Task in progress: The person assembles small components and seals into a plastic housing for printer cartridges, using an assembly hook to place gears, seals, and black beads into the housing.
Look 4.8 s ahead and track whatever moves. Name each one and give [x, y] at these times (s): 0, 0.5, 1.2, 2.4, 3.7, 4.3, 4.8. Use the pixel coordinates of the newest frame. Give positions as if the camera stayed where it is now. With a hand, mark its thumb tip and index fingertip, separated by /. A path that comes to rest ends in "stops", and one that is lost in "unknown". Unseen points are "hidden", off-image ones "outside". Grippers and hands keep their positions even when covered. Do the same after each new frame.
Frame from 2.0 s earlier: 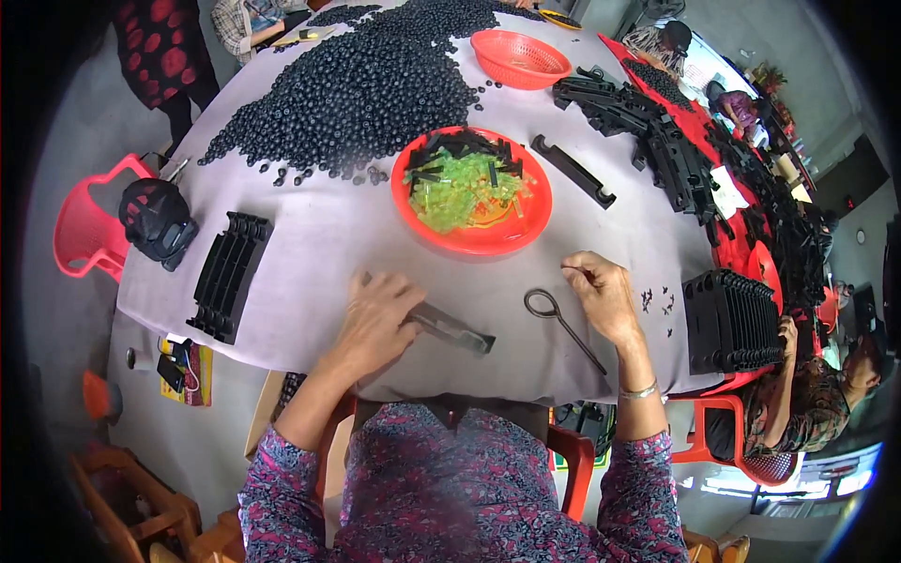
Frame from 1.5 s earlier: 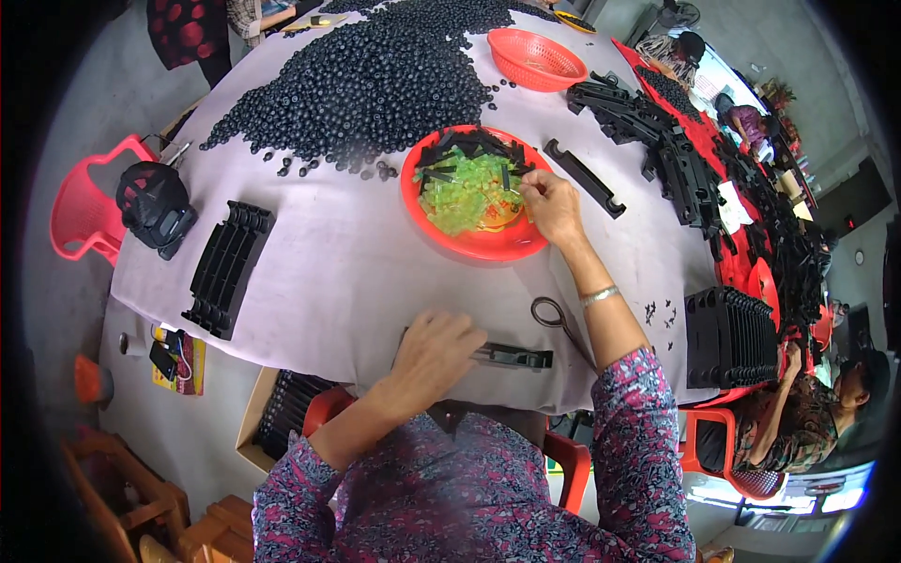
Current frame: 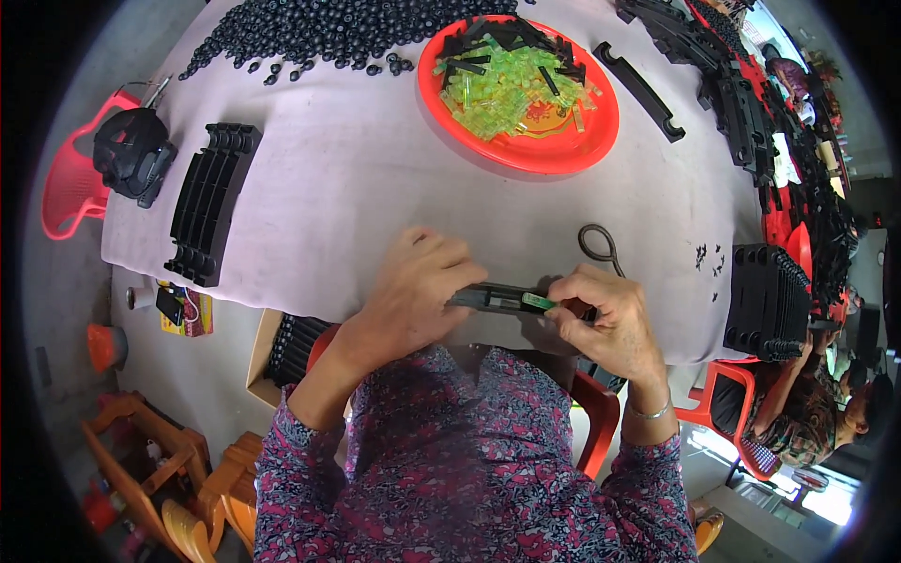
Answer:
long black plastic housing: [504, 298] [486, 272] [514, 273] [498, 293] [503, 292] stops
metal hook tool with loop handle: [617, 265] [617, 265] [617, 265] [617, 265] [612, 269] [691, 314] [616, 314]
small translucent green strip: [538, 301] [514, 334] [555, 304] [510, 288] stops
left hand: [461, 303]/[475, 279] [456, 256]/[484, 215] [505, 316]/[507, 264] [490, 300]/[499, 276] [493, 291]/[497, 272] [485, 305]/[487, 273] [490, 310]/[489, 274]
right hand: [558, 315]/[556, 301] [526, 345]/[529, 335] [567, 315]/[570, 302] [520, 301]/[522, 294] [582, 254]/[604, 222] [742, 276]/[705, 305] [688, 245]/[629, 288]

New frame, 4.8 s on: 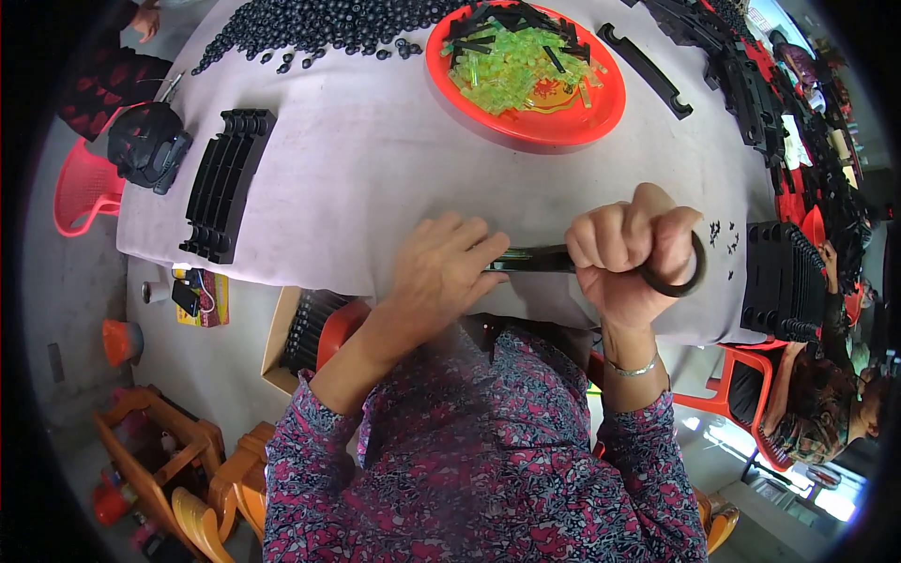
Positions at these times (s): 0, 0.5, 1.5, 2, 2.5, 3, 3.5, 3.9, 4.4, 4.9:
metal hook tool with loop handle: [626, 262] [621, 260] [567, 258] [579, 262] [648, 220] [635, 215] stops
small translucent green strip: [517, 255] [511, 257] hidden hidden [515, 256] [533, 264] [528, 261] [528, 261] hidden hidden
left hand: [504, 282]/[502, 245] [502, 282]/[501, 243] [503, 279]/[502, 243] [495, 280]/[497, 245] [503, 280]/[500, 243] [512, 280]/[523, 250] [449, 211]/[444, 194] [443, 214]/[443, 201] [446, 223]/[450, 193] [468, 257]/[471, 247]
right hand: [697, 201]/[641, 248] [694, 204]/[636, 248] [595, 210]/[593, 252] [609, 207]/[585, 252] [641, 169]/[637, 194] [625, 181]/[630, 175] [563, 80]/[568, 79] [546, 69]/[548, 65] [507, 227]/[508, 224] [505, 240]/[513, 233]

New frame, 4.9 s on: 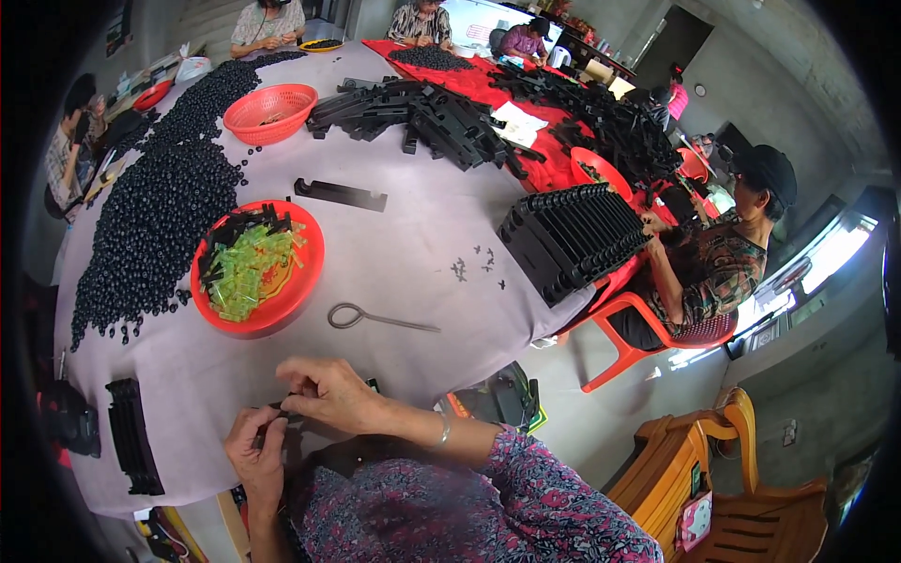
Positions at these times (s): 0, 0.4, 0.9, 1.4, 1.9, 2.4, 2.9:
long black plastic housing: [303, 408] [291, 414] [320, 401] [325, 399] [328, 405] stops
left hand: [279, 424]/[275, 417] [283, 431]/[277, 423] [315, 424]/[300, 398] [319, 424]/[301, 402] [327, 424]/[307, 404] [328, 426]/[307, 407] [328, 427]/[309, 411]
right hand: [288, 401]/[292, 394] [295, 410]/[303, 398] [340, 397]/[358, 398] [342, 380]/[368, 393] [327, 392]/[354, 397] [332, 387]/[356, 393] [332, 385]/[358, 392]

